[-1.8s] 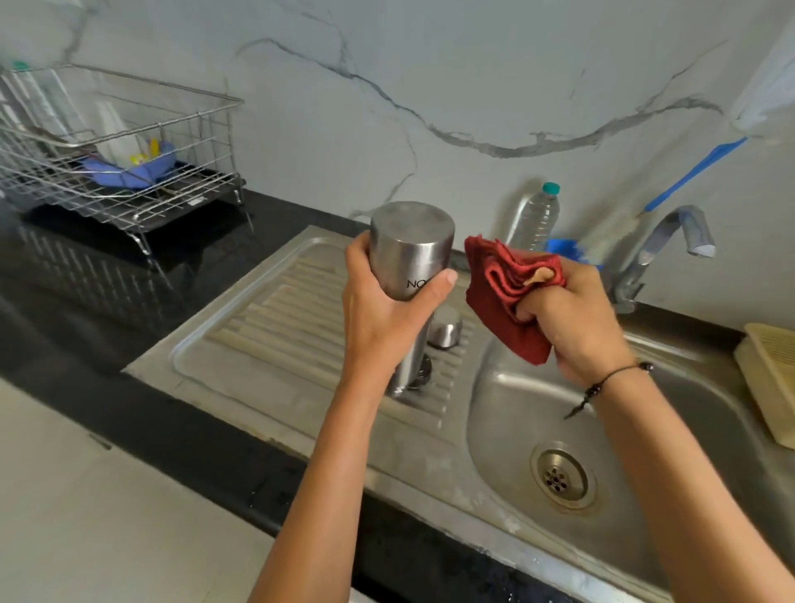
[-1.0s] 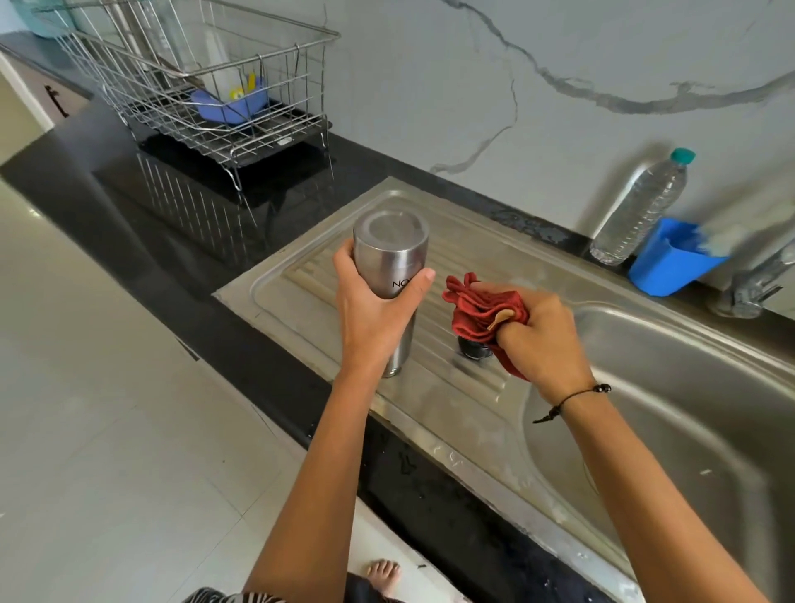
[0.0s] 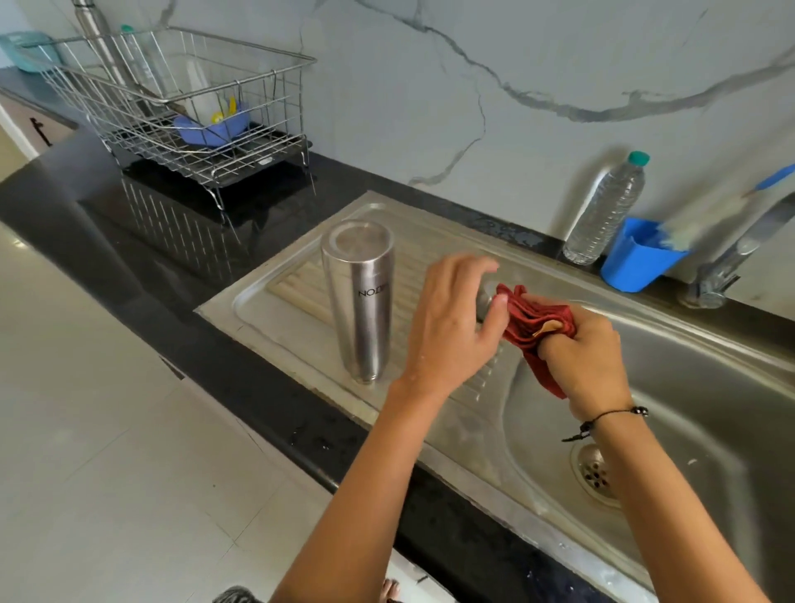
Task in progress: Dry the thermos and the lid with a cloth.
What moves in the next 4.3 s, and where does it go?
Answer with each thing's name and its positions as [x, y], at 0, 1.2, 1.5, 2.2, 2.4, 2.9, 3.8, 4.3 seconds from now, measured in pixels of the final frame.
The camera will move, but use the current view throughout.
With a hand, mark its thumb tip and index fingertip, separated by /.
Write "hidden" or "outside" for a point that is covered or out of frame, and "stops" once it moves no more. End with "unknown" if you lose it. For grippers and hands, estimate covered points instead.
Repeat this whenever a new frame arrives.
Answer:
red cloth: [537, 327] [604, 335] [630, 341] [654, 331] [605, 321] [632, 330] [610, 335] [604, 287]
black thermos stopper: hidden hidden [594, 331] [605, 314] [604, 312] [604, 309] hidden hidden
left hand: [500, 292]/[490, 266] [586, 294]/[621, 306] [596, 304]/[602, 330] [585, 286]/[590, 304] [580, 273]/[595, 295] [583, 282]/[595, 302] [576, 296]/[583, 307] [567, 270]/[586, 294]
right hand: [544, 335]/[520, 297] [636, 366]/[612, 305] [663, 370]/[628, 318] [670, 334]/[657, 300] [616, 330]/[606, 292] [655, 329]/[643, 329] [632, 318]/[616, 332] [620, 287]/[609, 263]

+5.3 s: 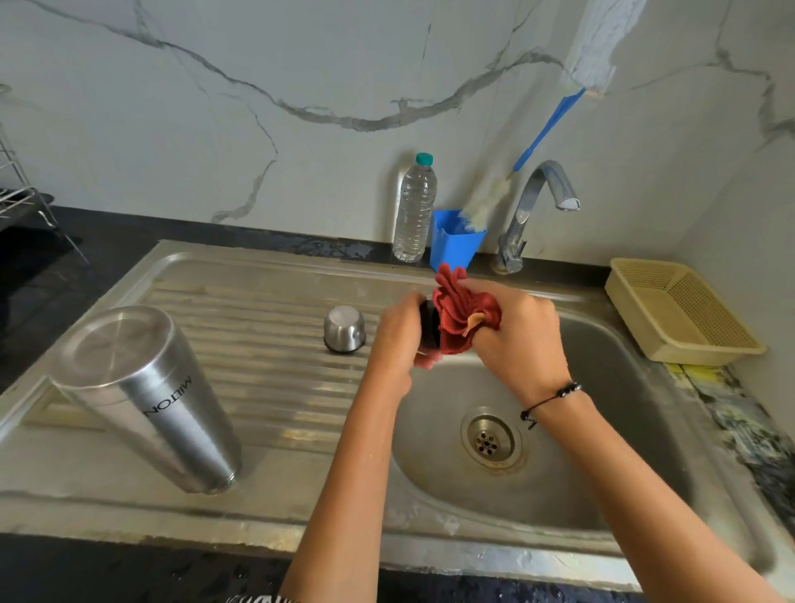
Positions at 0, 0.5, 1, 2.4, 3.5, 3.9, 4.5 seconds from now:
red cloth: [461, 310] [452, 328] [508, 303] [447, 336] [419, 306] [486, 308] [440, 310]
black thermos stopper: [429, 323] [424, 335] [444, 319] [416, 313] [436, 311] [443, 310] [414, 328]
left hand: [417, 298]/[440, 320] [417, 303]/[421, 310] [421, 298]/[438, 290] [419, 299]/[434, 304] [402, 289]/[431, 281] [450, 290]/[446, 281] [420, 287]/[453, 277]
right hand: [471, 309]/[450, 290] [470, 323]/[453, 322] [516, 311]/[491, 272] [466, 349]/[444, 309] [442, 329]/[414, 285] [499, 311]/[473, 275] [462, 328]/[440, 275]

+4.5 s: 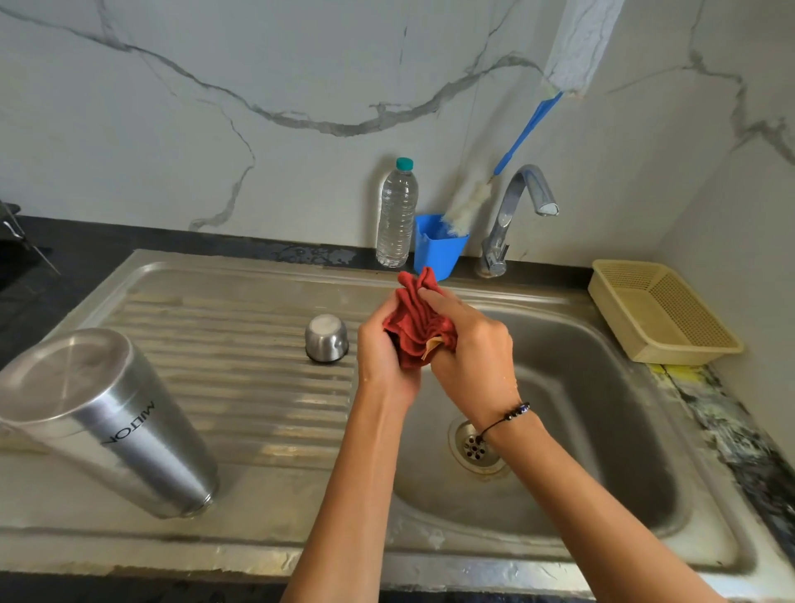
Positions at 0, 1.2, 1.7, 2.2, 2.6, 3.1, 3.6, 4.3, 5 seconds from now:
red cloth: [419, 320] [428, 322] [388, 330] [430, 318] [416, 329] [393, 323] [405, 303] [376, 323] [338, 371]
black thermos stopper: [394, 338] [396, 323] [401, 331] [406, 339] [398, 337] [388, 334] [379, 331] [335, 337] [281, 385]
left hand: [400, 295]/[432, 285] [381, 296]/[420, 299] [379, 307]/[411, 304] [401, 310]/[418, 304] [392, 312]/[423, 300] [379, 310]/[403, 307] [374, 301]/[397, 290] [338, 308]/[353, 313] [304, 390]/[269, 363]
right hand: [442, 338]/[418, 284] [448, 339]/[427, 291] [414, 346]/[381, 314] [454, 316]/[424, 286] [437, 346]/[414, 298] [413, 343]/[395, 299] [425, 305]/[398, 270] [400, 326]/[372, 290] [362, 382]/[341, 344]

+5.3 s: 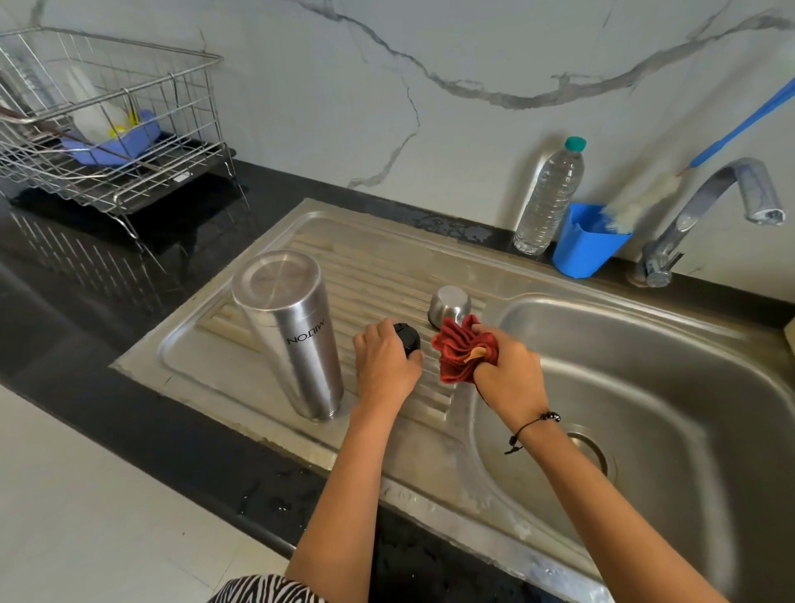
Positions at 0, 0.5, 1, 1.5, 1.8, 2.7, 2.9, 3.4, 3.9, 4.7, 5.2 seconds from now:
red cloth: [462, 348] [516, 334] [603, 290] [518, 312] [537, 300] [553, 305] [580, 310] [548, 297] [583, 309] [582, 295] [540, 285]
steel thermos cup lid: [450, 307] [460, 304] [523, 300] hidden hidden [513, 326] [538, 323] [538, 318] [538, 313] [537, 308] [531, 288]
left hand: [418, 346]/[388, 317] [472, 316]/[454, 285] [526, 299]/[520, 264] [501, 299]/[544, 302] [501, 284]/[534, 286] [515, 294]/[534, 294] [526, 282]/[541, 299] [516, 277]/[534, 290] [539, 274]/[562, 290] [537, 272]/[561, 283] [519, 288]/[552, 278]
right hand: [485, 363]/[469, 325] [537, 355]/[530, 309] [617, 309]/[628, 260] [535, 344]/[516, 299] [556, 332]/[537, 270] [562, 330]/[544, 277] [581, 326]/[569, 296] [572, 323]/[554, 268] [585, 333]/[574, 283] [596, 323]/[588, 261] [562, 312]/[539, 262]

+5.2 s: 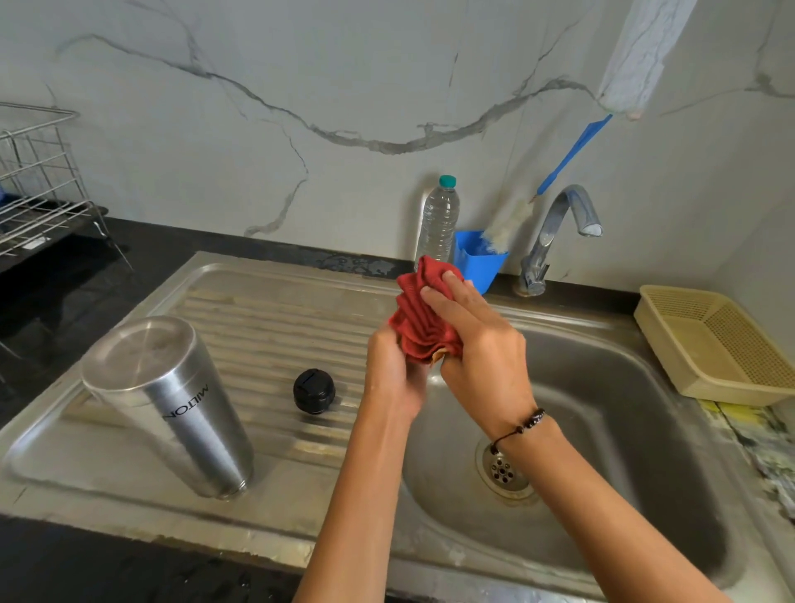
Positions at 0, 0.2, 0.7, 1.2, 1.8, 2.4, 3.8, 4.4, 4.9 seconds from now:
red cloth: [426, 312] [456, 297] [464, 291] [476, 291] [445, 300] [468, 319] [463, 312] [423, 316] [444, 318]
steel thermos cup lid: [424, 314] [420, 307] [424, 304] [432, 299] [429, 303] [425, 306] [423, 328] [413, 322] [406, 317]
left hand: [414, 316]/[440, 303] [414, 304]/[438, 297] [427, 300]/[447, 298] [419, 289]/[449, 286] [426, 277]/[458, 281] [417, 306]/[431, 292] [411, 325]/[424, 309] [415, 333]/[423, 307] [398, 316]/[411, 296]
right hand: [447, 334]/[422, 291] [474, 317]/[451, 265] [484, 320]/[465, 258] [488, 305]/[469, 255] [470, 336]/[444, 271] [496, 359]/[466, 289] [466, 327]/[449, 280] [442, 330]/[417, 294] [468, 345]/[442, 285]

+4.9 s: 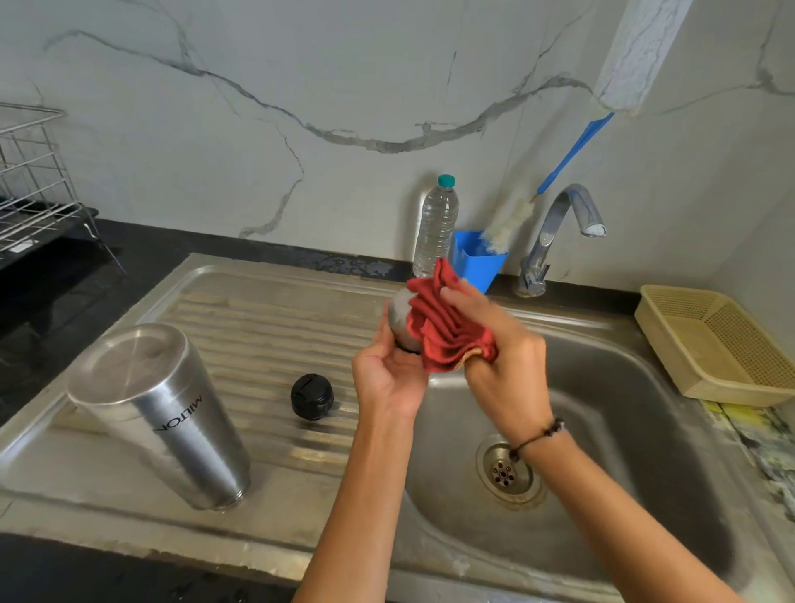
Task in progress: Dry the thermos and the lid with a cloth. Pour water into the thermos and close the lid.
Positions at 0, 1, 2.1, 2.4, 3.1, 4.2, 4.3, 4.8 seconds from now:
stainless steel thermos: [168, 416] [168, 416] [168, 416] [168, 416] [168, 416] [168, 416] [183, 419] [205, 369]
red cloth: [446, 322] [465, 322] [610, 320] [758, 299] [736, 339] hidden hidden [598, 367]
steel thermos cup lid: [406, 321] [401, 336] [370, 351] [370, 351] [370, 351] [370, 351] [370, 351] hidden
left hand: [398, 319]/[411, 298] [424, 342]/[385, 314] [493, 338]/[479, 302] [603, 353]/[596, 321] [619, 384]/[607, 353] [127, 386]/[140, 428] [135, 388]/[164, 444] [194, 383]/[188, 302]
right hand: [471, 350]/[443, 288] [465, 340]/[456, 313] [582, 312]/[589, 314] [737, 289]/[753, 293] [715, 358]/[691, 314] [229, 367]/[237, 398] [225, 369]/[223, 413] [227, 376]/[256, 279]

